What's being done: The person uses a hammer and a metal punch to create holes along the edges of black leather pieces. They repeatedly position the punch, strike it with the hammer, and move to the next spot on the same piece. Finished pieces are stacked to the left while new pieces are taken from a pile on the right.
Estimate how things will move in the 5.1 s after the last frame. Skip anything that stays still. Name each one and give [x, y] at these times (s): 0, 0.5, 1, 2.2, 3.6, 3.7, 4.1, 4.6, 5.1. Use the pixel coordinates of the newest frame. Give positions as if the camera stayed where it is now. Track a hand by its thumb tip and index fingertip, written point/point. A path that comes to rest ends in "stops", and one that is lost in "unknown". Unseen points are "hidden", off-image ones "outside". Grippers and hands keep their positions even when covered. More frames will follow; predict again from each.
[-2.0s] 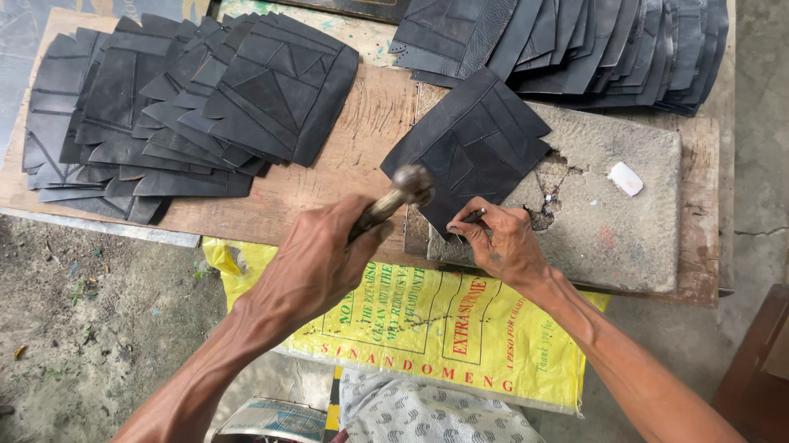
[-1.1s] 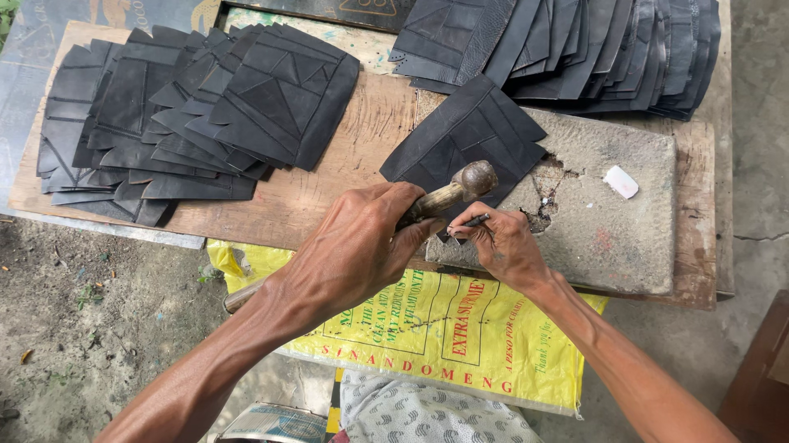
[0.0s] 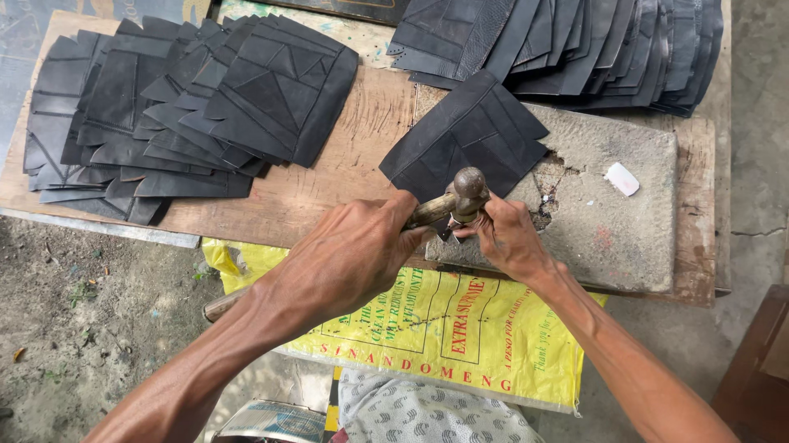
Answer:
ball-peen hammer with wooden handle: [424, 213] [421, 209] [439, 206] [489, 171] [435, 198] [436, 196] [442, 195] [446, 212] [405, 196]
thin metal punch: [461, 224] hidden hidden hidden [485, 203] [487, 202] [499, 206] [515, 210] [531, 215]
left hand: [426, 234]/[395, 237] [428, 226]/[396, 229] [438, 228]/[412, 236] [499, 209]/[481, 182] [435, 219]/[402, 224] [436, 220]/[405, 225] [443, 221]/[410, 222] [439, 234]/[414, 232] [403, 221]/[385, 217]
right hand: [468, 209]/[461, 215] [463, 215]/[455, 214] [455, 223]/[458, 214] [468, 223]/[469, 221] [471, 203]/[462, 204] [470, 204]/[461, 205] [462, 213]/[461, 216] [467, 217]/[465, 206] [519, 216]/[512, 222]

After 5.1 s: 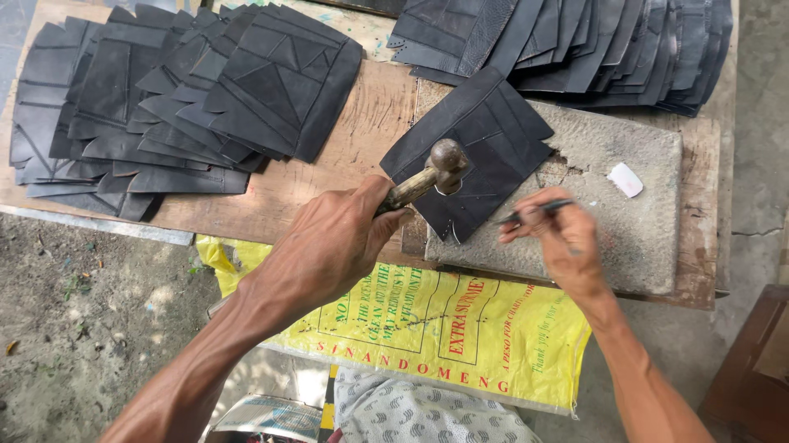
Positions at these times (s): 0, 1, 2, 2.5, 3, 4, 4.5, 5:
ball-peen hammer with wooden handle: [404, 192] [419, 185] [506, 206] [445, 218] [470, 197] [445, 205] [515, 175] [454, 211]
thin metal punch: [534, 212] [486, 219] hidden hidden [478, 218] hidden hidden hidden
left hand: [402, 219]/[383, 214] [419, 212]/[390, 217] [523, 235]/[479, 214] [444, 241]/[405, 243] [466, 228]/[429, 226] [439, 233]/[405, 232] [493, 223]/[468, 208] [447, 239]/[413, 237]
right hand: [522, 212]/[513, 218] [485, 223]/[475, 224] [475, 233]/[469, 230] [480, 219]/[472, 220] [478, 227]/[469, 223] [480, 214]/[470, 206] [474, 229]/[472, 220] [484, 210]/[473, 212]

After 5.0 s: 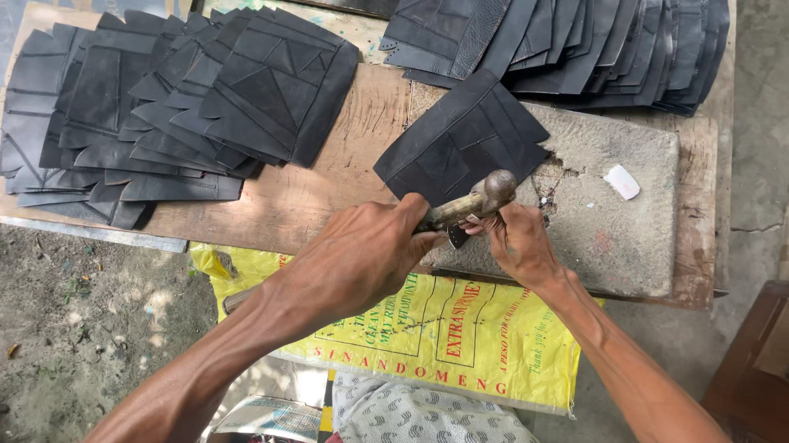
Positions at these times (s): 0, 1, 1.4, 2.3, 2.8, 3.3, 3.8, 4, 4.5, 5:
ball-peen hammer with wooden handle: [446, 214] [483, 175] [487, 179] [371, 212] [286, 214] stops
thin metal punch: hidden hidden hidden [503, 207] [465, 327] [570, 255] [560, 242] [547, 230] [499, 217] [519, 240]
black patchwork leather piece: [462, 149] [462, 149] [462, 149] [462, 149] [462, 149] [440, 156] [438, 140] [442, 137] [437, 139] [442, 145]
left hand: [439, 243]/[404, 241] [485, 224]/[452, 202] [487, 230]/[465, 195] [367, 231]/[356, 226] [386, 222]/[373, 199] [370, 149]/[371, 120] [378, 126]/[392, 74] [380, 124]/[396, 73] [376, 121]/[395, 71] [407, 182]/[408, 159]
right hand: [479, 211]/[468, 212] [467, 217]/[470, 225] [476, 233]/[485, 216] [503, 199]/[491, 203] [451, 327]/[443, 320] [577, 257]/[564, 251] [557, 245]/[557, 235] [548, 232]/[544, 225] [499, 216]/[491, 214] [518, 227]/[514, 224]

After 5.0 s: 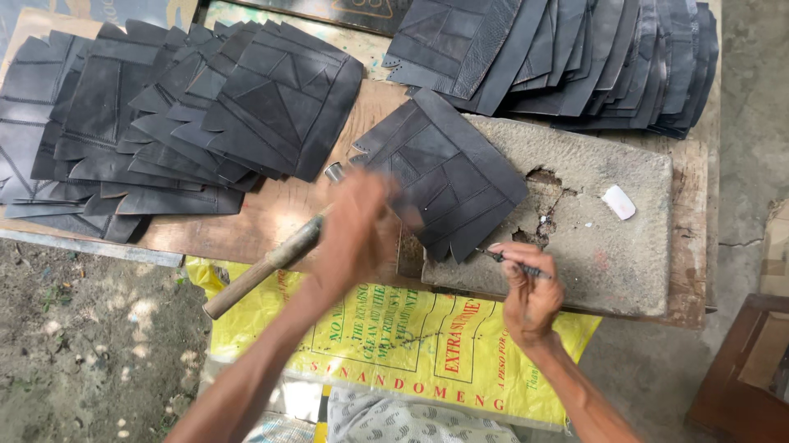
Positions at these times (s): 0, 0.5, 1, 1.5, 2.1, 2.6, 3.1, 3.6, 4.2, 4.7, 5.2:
ball-peen hammer with wooden handle: [291, 249] [291, 249] [291, 249] [312, 240] [318, 277] [504, 261] hidden hidden hidden hidden hidden
thin metal punch: [513, 262] [511, 249] [489, 235] [471, 228] [467, 229] [471, 223] [475, 217] [475, 219] [470, 221] [466, 222] hidden
left hand: [405, 203]/[407, 182] [422, 247]/[404, 235] [425, 227]/[414, 202] [335, 227]/[310, 209] [331, 265]/[315, 275] [501, 298]/[486, 226] [419, 250]/[390, 257] [418, 248]/[390, 252] [437, 246]/[402, 252] [452, 249]/[417, 244] [434, 250]/[404, 254]
right hand: [512, 250]/[508, 246] [511, 246]/[510, 241] [484, 234]/[478, 233] [461, 230]/[460, 232] [457, 233]/[453, 236] [452, 250]/[451, 238] [465, 217]/[457, 215] [465, 221]/[462, 229] [466, 223]/[459, 223] [461, 229]/[457, 232] [461, 220]/[464, 225]

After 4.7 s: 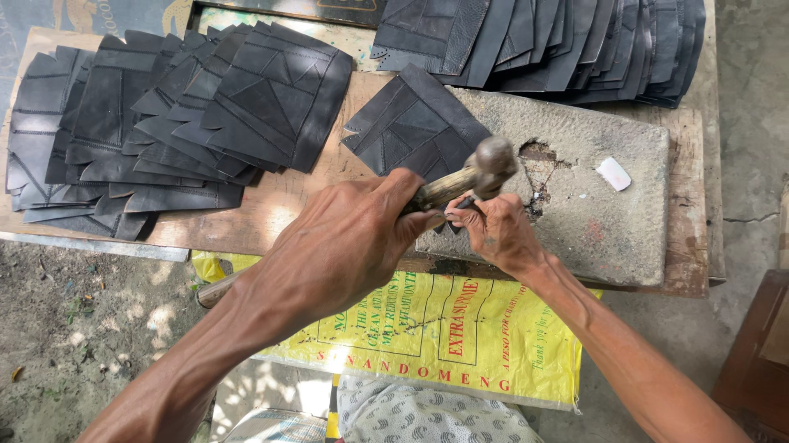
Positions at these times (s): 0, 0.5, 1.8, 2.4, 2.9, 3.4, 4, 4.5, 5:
ball-peen hammer with wooden handle: [436, 192] [431, 195] [496, 159] [443, 193] [434, 189] [516, 140] [365, 191] [373, 165] [357, 140]
thin metal punch: [464, 204] hidden hidden hidden [485, 195] [482, 207] [479, 220] [485, 214] [463, 213]
left hand: [437, 220]/[404, 218] [423, 225]/[395, 232] [486, 210]/[459, 188] [437, 218]/[405, 227] [430, 219]/[396, 227] [510, 191]/[492, 149] [397, 198]/[377, 198] [401, 186]/[379, 177] [366, 157]/[345, 168]
right hand: [458, 211]/[455, 215] [457, 201]/[461, 206] [460, 220]/[472, 205] [469, 194]/[463, 194] [470, 194]/[462, 195] [463, 212]/[467, 214] [473, 213]/[464, 214] [476, 217]/[470, 219] [459, 213]/[456, 217]

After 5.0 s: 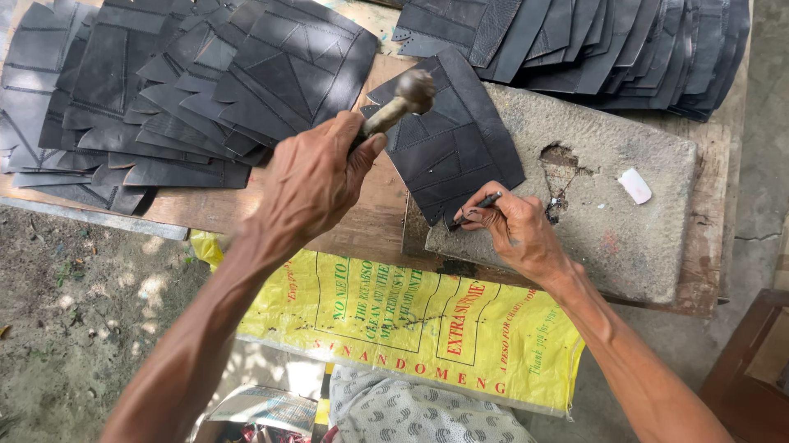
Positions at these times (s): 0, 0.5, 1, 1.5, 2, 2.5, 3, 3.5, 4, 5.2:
ball-peen hammer with wooden handle: [375, 123] [445, 178] [446, 186] [472, 180] [445, 207] [442, 208] [472, 194] [439, 202] [507, 143] [515, 151]
left hand: [383, 142]/[358, 152] [440, 207]/[395, 204] [441, 218]/[396, 216] [466, 217]/[425, 204] [434, 236]/[399, 236] [436, 234]/[397, 235] [475, 210]/[438, 209] [426, 230]/[393, 228] [486, 195]/[464, 168] [488, 195]/[457, 175]
right hand: [471, 208]/[467, 213] [468, 216]/[462, 217] [464, 213]/[461, 213] [463, 222]/[467, 214] [471, 210]/[462, 217] [475, 208]/[468, 212] [476, 217]/[466, 210] [482, 202]/[470, 196] [470, 216]/[469, 208] [470, 216]/[473, 205]

